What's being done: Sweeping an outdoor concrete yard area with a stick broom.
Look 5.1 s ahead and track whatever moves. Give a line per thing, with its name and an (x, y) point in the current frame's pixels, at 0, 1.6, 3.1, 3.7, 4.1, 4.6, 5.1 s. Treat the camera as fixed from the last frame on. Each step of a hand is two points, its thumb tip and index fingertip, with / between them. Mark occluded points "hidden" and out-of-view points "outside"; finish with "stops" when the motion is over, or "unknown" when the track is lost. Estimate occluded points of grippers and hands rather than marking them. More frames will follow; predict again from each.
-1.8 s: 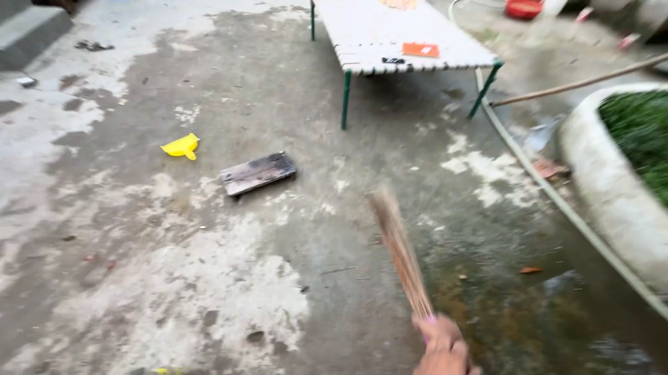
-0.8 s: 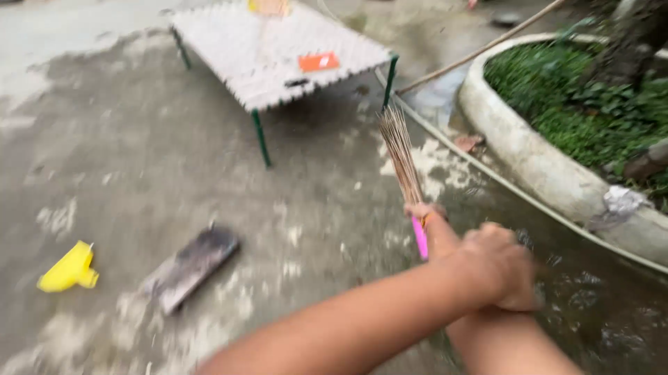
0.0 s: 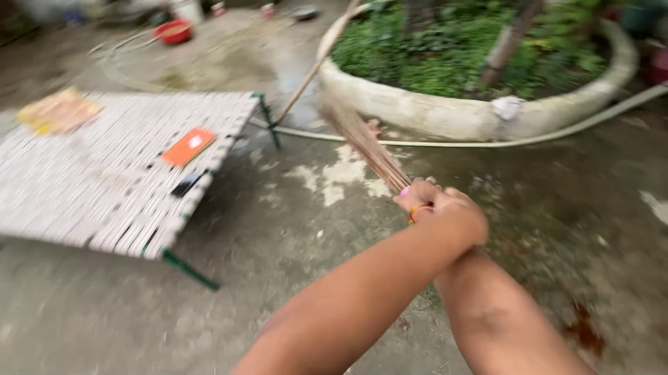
stick broom with pink handle: (378, 158) (424, 248) (437, 261) (416, 297) (533, 308) (468, 284) (521, 307)
small pale yellow scrap: (463, 268) (463, 268) (463, 268) (463, 268) (553, 269) (651, 300) (651, 300)
left hand: (472, 234)/(467, 222) (435, 299)/(432, 293) (370, 257)/(364, 254) (386, 269)/(379, 266) (433, 271)/(426, 268) (457, 284)/(449, 277) (455, 285)/(446, 273)
right hand: (397, 203)/(418, 194) (432, 281)/(437, 277) (438, 284)/(446, 270) (446, 347)/(449, 338) (529, 334)/(539, 319) (468, 316)/(478, 298) (521, 344)/(527, 329)

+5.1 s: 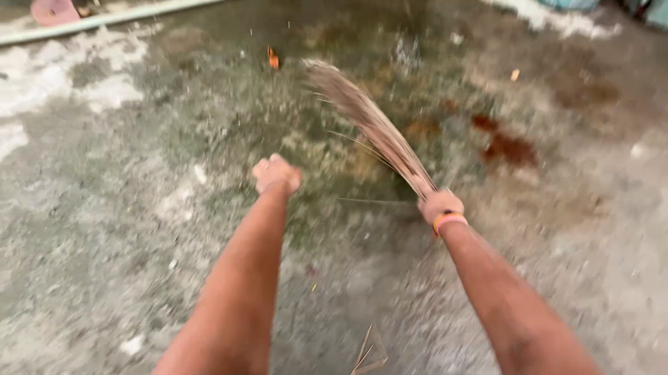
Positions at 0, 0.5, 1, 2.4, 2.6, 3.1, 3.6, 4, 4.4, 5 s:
stick broom with pink handle: (395, 151) (425, 148) (333, 99) (395, 98) (391, 125) (288, 132) (116, 133) (306, 87) (278, 125) (442, 101)
orange dry leaf: (273, 58) (273, 58) (273, 58) hidden (405, 50) (461, 51) stops
left hand: (295, 169)/(274, 161) (255, 123)/(241, 111) (245, 109)/(235, 111) (207, 149)/(193, 142) (218, 146)/(205, 139) (174, 133)/(162, 130) (150, 128)/(134, 124) (166, 137)/(157, 128) (229, 136)/(215, 126) (310, 109)/(300, 97)
right hand: (416, 200)/(413, 176) (422, 199)/(434, 167) (328, 133)/(352, 107) (395, 138)/(403, 114) (392, 164)/(402, 141) (294, 183)/(305, 158) (191, 176)/(204, 178) (304, 121)/(313, 102) (298, 155)/(301, 143) (435, 137)/(444, 126)

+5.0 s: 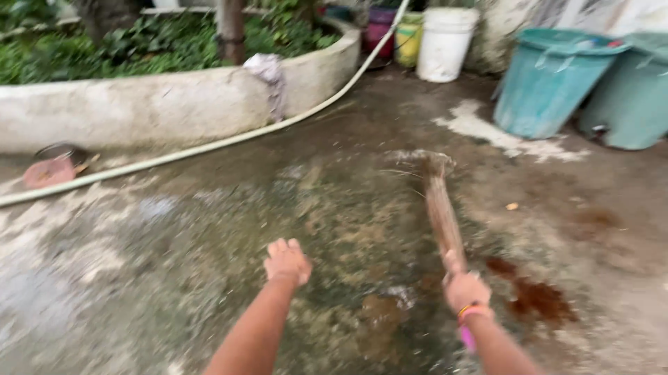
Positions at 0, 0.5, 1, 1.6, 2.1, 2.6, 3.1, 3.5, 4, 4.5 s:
stick broom with pink handle: (447, 234) (433, 238) (229, 210) (209, 218) (256, 205) (292, 200) (460, 205) (437, 219) (335, 268) (505, 236)
orange dry leaf: (451, 178) (451, 178) (451, 178) (451, 178) (451, 178) (451, 178) (471, 186) (498, 191) stops
left hand: (305, 262)/(294, 247) (307, 207)/(298, 196) (254, 172)/(250, 164) (181, 212)/(172, 201) (210, 213)/(204, 203) (226, 222)/(218, 211) (268, 209)/(264, 199) (299, 206)/(295, 197) (331, 215)/(327, 204) (370, 219)/(366, 208)
right hand: (447, 276)/(454, 260) (432, 284)/(443, 256) (264, 269)/(268, 254) (226, 249)/(237, 253) (255, 236)/(266, 244) (305, 234)/(313, 232) (457, 228)/(469, 224) (437, 256)/(446, 245) (383, 325)/(399, 324) (506, 269)/(507, 256)

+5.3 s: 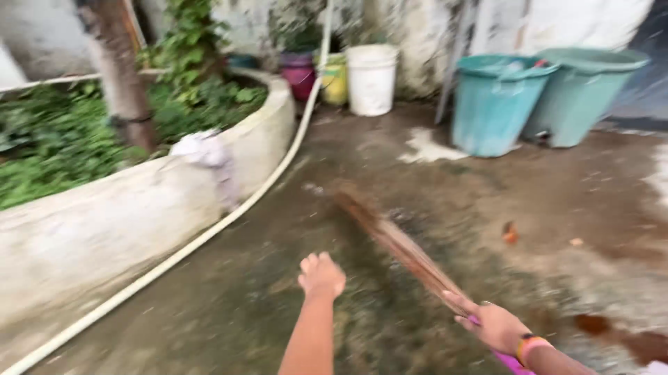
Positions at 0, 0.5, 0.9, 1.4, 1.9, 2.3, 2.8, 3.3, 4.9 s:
stick broom with pink handle: (420, 266) outside (316, 252) (347, 257) (395, 232) (452, 232) (409, 260) (573, 251) hidden
left hand: (332, 273)/(322, 264) (232, 280)/(222, 272) (241, 291)/(233, 284) (296, 253)/(287, 245) (343, 255)/(329, 246) (353, 241)/(339, 233) (386, 261)/(374, 252) (390, 282)/(379, 272) (295, 291)/(283, 283)
right hand: (456, 324)/(445, 294) (338, 358)/(342, 346) (346, 280)/(357, 283) (364, 294)/(375, 295) (409, 253)/(419, 269) (453, 259)/(456, 240) (441, 303)/(443, 296) (576, 284)/(581, 274) unknown

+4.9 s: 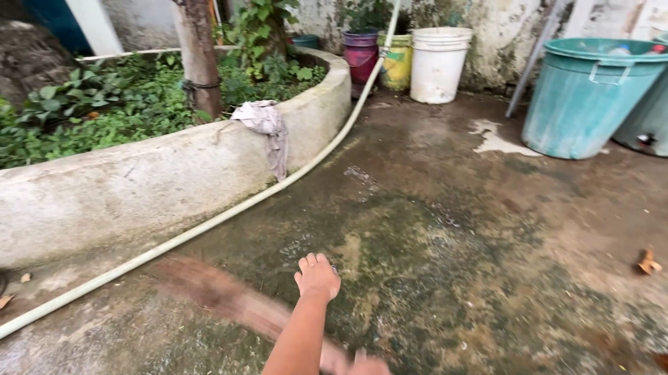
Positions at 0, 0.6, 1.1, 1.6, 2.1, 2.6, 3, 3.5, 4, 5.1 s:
stick broom with pink handle: hidden (349, 263) (444, 235) (615, 285) outside outside outside outside outside outside
left hand: (333, 271)/(322, 261) (305, 268)/(296, 261) (342, 276)/(332, 267) (390, 264)/(380, 254) (517, 266)/(500, 249) (572, 370)/(542, 344) outside outside outside outside

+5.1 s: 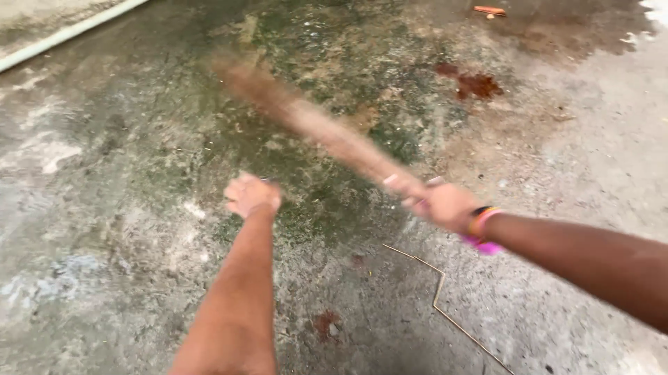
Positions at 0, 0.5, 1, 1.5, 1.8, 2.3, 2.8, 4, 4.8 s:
stick broom with pink handle: (344, 146) (253, 203) (362, 134) (410, 180) (475, 131) (451, 174) (484, 150) (475, 134) (458, 184)
thin bent twig: (438, 292) (438, 292) (438, 292) (438, 292) (438, 292) (438, 292) (438, 292) (438, 292) (405, 246)
left hand: (272, 185)/(243, 181) (217, 226)/(186, 222) (230, 190)/(208, 193) (279, 173)/(260, 177) (320, 164)/(302, 168) (344, 161)/(326, 164) (364, 132)/(341, 126) (394, 149)/(376, 144) (397, 279)/(395, 278)
right hand: (413, 205)/(391, 183) (322, 243)/(334, 242) (395, 183)/(406, 178) (488, 211)/(495, 227) (530, 186)/(516, 151) (539, 220)/(513, 206) (554, 225)/(535, 189) (558, 218)/(538, 191) (564, 248)/(537, 221)

